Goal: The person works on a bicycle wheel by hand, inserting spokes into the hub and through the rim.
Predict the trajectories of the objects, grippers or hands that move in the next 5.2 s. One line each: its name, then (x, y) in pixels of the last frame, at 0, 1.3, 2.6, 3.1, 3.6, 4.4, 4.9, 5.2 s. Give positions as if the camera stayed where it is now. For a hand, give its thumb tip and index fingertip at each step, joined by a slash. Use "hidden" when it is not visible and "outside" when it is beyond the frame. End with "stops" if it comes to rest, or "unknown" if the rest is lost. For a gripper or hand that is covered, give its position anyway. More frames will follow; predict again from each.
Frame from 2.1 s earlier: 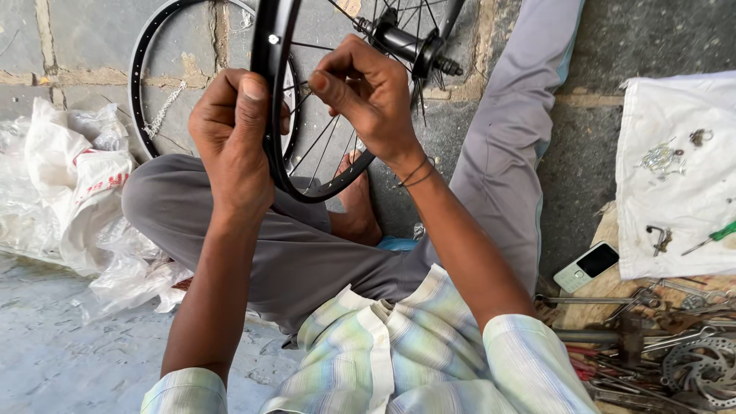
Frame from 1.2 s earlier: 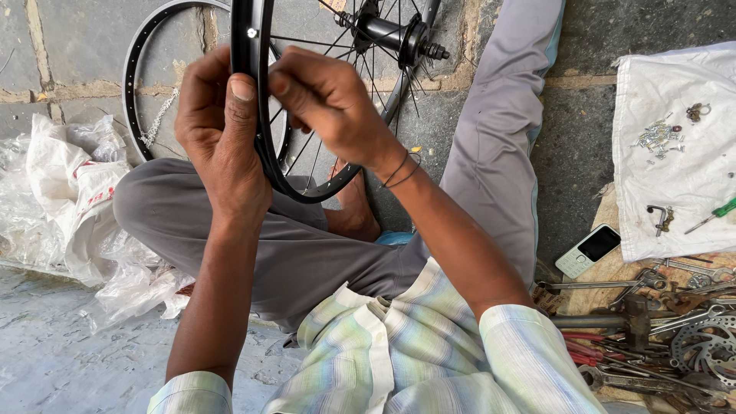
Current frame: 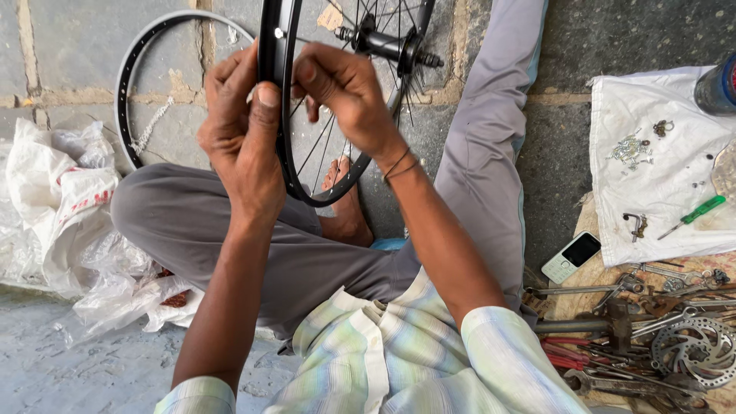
black spoked bicycle wheel: (345, 58) (346, 54) (343, 39) (346, 45) (326, 64) (294, 73) (308, 73) (266, 97)
small silver spoke nipple: hidden hidden hidden hidden hidden hidden (503, 10) (256, 105)
left hand: (267, 96)/(259, 59) (265, 97)/(258, 57) (349, 88)/(309, 46) (342, 80)/(308, 46) (337, 105)/(323, 44) (330, 98)/(291, 50) (364, 103)/(319, 63) (360, 110)/(315, 77)
right hand: (303, 77)/(279, 81) (290, 88)/(267, 79) (382, 64)/(393, 75) (401, 46)/(407, 61) (342, 73)/(348, 25) (674, 161)/(688, 159) (519, 4)/(516, 3) (264, 88)/(209, 41)

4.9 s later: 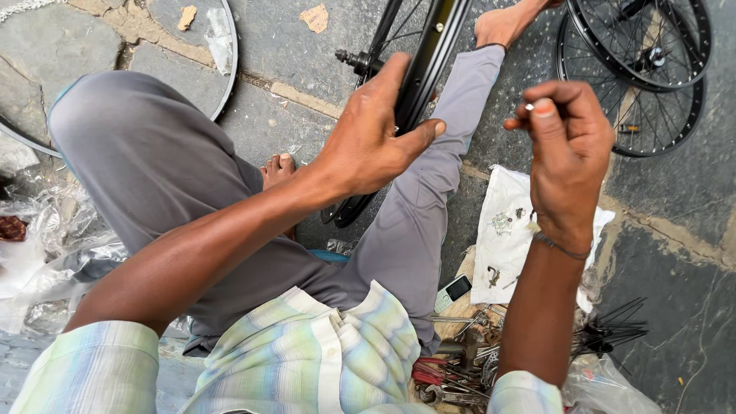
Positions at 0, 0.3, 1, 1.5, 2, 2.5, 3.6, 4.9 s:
black spoked bicycle wheel: (405, 75) (380, 77) (367, 108) (368, 103) (366, 101) (369, 97) (391, 71) (397, 66)
small silver spoke nipple: (529, 107) (413, 87) hidden hidden hidden hidden hidden hidden
left hand: (441, 122)/(421, 73) (435, 126)/(415, 82) (410, 62)/(391, 70) (388, 53)/(390, 62) (379, 60)/(386, 57) (383, 51)/(384, 54) (396, 96)/(391, 44) (412, 99)/(419, 33)
right hand: (542, 109)/(537, 107) (426, 78)/(429, 21) (418, 87)/(395, 82) (399, 83)/(382, 58) (400, 69)/(379, 61) (399, 73)/(373, 67) (487, 63)/(485, 63) (506, 159)/(508, 158)

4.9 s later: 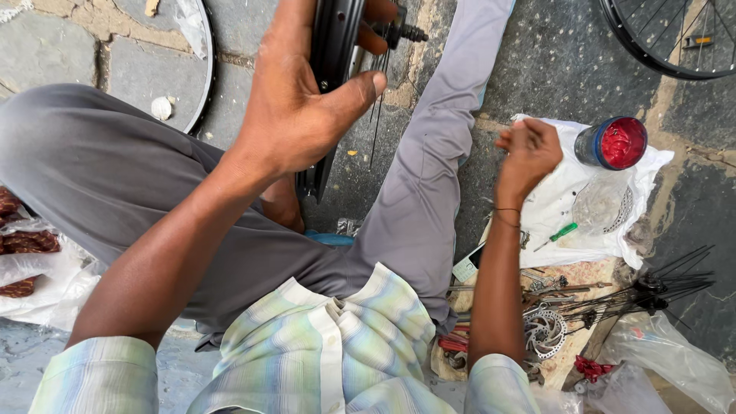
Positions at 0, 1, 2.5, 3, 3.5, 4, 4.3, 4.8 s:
black spoked bicycle wheel: (345, 46) (343, 46) (364, 53) (374, 63) (372, 62) (368, 66) (365, 61) (365, 42)
left hand: (374, 82)/(362, 2) (415, 124)/(388, 44) (300, 109)/(293, 70) (282, 97)/(279, 61) (283, 92)/(282, 56) (283, 91)/(280, 48) (274, 85)/(269, 42) (318, 71)/(322, 91)
right hand: (518, 125)/(520, 124) (392, 48)/(397, 31) (309, 109)/(289, 78) (307, 114)/(291, 94) (289, 106)/(278, 88) (314, 86)/(290, 81) (306, 81)/(274, 86) (374, 109)/(373, 106)

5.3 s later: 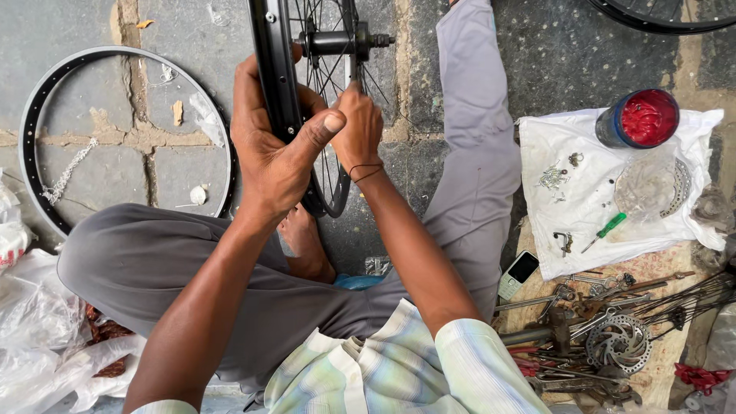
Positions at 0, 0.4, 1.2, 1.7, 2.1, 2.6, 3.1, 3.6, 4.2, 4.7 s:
black spoked bicycle wheel: (313, 63) (314, 56) (326, 112) (337, 99) (324, 89) (291, 120) (313, 101) (310, 106) (319, 103) (332, 92)
small silver spoke nipple: hidden hidden hidden hidden (519, 67) (311, 115) (344, 99) hidden hidden hidden
left hand: (342, 113)/(294, 59) (347, 108)/(295, 47) (333, 146)/(308, 115) (373, 140)/(336, 92) (382, 147)/(347, 102) (386, 141)/(332, 79) (368, 123)/(351, 97) (300, 103)/(286, 63) (298, 100)/(292, 63) (347, 138)/(301, 81)
right hand: (330, 93)/(344, 77) (363, 71)/(367, 89) (594, 137)/(602, 131) (586, 186)/(591, 188) (530, 73)/(524, 73) (326, 107)/(289, 68) (345, 81)/(347, 51) (340, 111)/(311, 86) (337, 92)/(313, 90) (367, 56)/(336, 35)

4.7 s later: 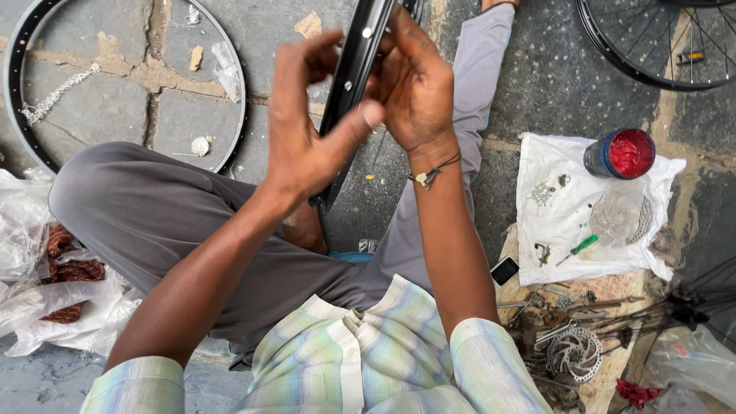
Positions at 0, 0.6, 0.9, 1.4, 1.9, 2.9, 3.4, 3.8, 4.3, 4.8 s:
black spoked bicycle wheel: (362, 63) (334, 107) (345, 99) (350, 67) (327, 76) (319, 53) (326, 48) (325, 48) (324, 54) (322, 47)
left hand: (373, 107)/(341, 43) (351, 142)/(311, 96) (348, 130)/(330, 128) (377, 135)/(359, 89) (383, 139)/(362, 82) (314, 80)/(298, 32) (316, 80)/(304, 27) (311, 80)/(299, 27) (310, 79)/(297, 26) (305, 83)/(311, 116)
right hand: (398, 38)/(371, 13) (555, 202)/(558, 198) (535, 218)/(543, 220) (520, 126)/(516, 124) (359, 91)/(352, 58) (338, 91)/(316, 61) (341, 79)/(316, 68) (337, 88)/(317, 75) (339, 85)/(322, 65) (385, 79)/(391, 61)

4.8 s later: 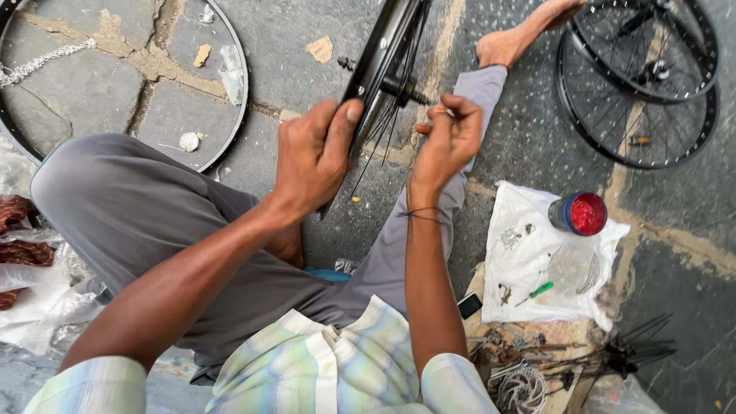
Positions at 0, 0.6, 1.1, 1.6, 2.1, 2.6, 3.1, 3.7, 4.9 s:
black spoked bicycle wheel: (379, 75) (370, 94) (392, 104) (374, 106) (390, 108) (380, 135) (387, 122) (408, 107) (402, 96)
left hand: (357, 102)/(350, 132) (401, 122)/(376, 75) (405, 135)/(382, 83) (408, 147)/(388, 89) (406, 139)/(394, 88) (357, 146)/(362, 115) (393, 151)/(374, 141) (427, 174)/(411, 127) (400, 108)/(399, 66)
right hand: (419, 114)/(428, 99) (393, 147)/(392, 148) (392, 150)/(386, 153) (367, 135)/(384, 135) (392, 141)/(395, 130) (492, 193)/(496, 188) (508, 259)/(510, 253) (523, 152)/(519, 143) (413, 122)/(400, 93)

